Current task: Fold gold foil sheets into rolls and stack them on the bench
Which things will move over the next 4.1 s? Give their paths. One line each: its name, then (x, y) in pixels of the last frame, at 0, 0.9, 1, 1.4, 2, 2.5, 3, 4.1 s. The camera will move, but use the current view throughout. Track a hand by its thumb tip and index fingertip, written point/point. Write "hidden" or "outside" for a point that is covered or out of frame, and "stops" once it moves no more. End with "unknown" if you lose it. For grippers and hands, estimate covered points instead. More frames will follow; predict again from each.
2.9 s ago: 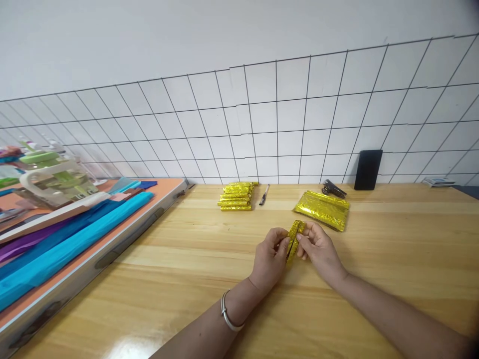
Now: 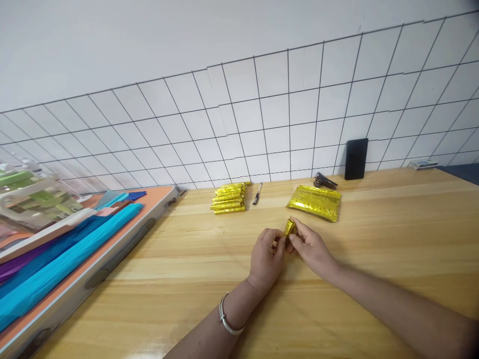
folded gold foil sheet: (288, 232) (286, 232) (285, 231) (282, 229) (284, 231) (284, 230) (284, 232) (272, 229)
left hand: (282, 239)/(285, 239) (285, 241)/(286, 242) (286, 241)/(286, 242) (284, 238)/(281, 232) (286, 238)/(281, 229) (284, 235)/(283, 230) (286, 237)/(285, 233) (267, 225)/(262, 215)
right hand: (290, 235)/(290, 217) (290, 236)/(289, 217) (290, 238)/(290, 217) (290, 240)/(288, 218) (292, 231)/(288, 217) (291, 233)/(289, 216) (290, 234)/(288, 217) (287, 235)/(282, 231)

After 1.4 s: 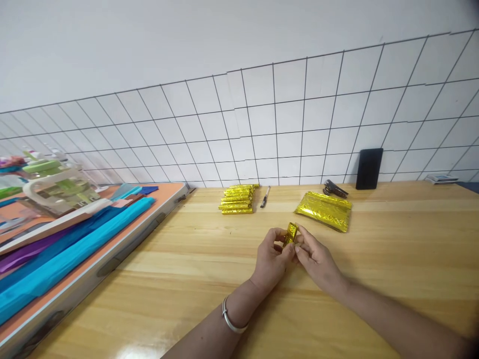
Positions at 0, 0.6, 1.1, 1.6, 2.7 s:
folded gold foil sheet: (290, 236) (292, 238) (293, 238) (293, 239) (281, 235)
left hand: (293, 246)/(289, 238) (294, 246)/(290, 236) (292, 243)/(291, 237) (295, 245)/(293, 240) (276, 230)/(271, 220)
right hand: (298, 248)/(296, 225) (301, 239)/(297, 224) (300, 241)/(298, 223) (299, 242)/(297, 224) (296, 243)/(290, 238)

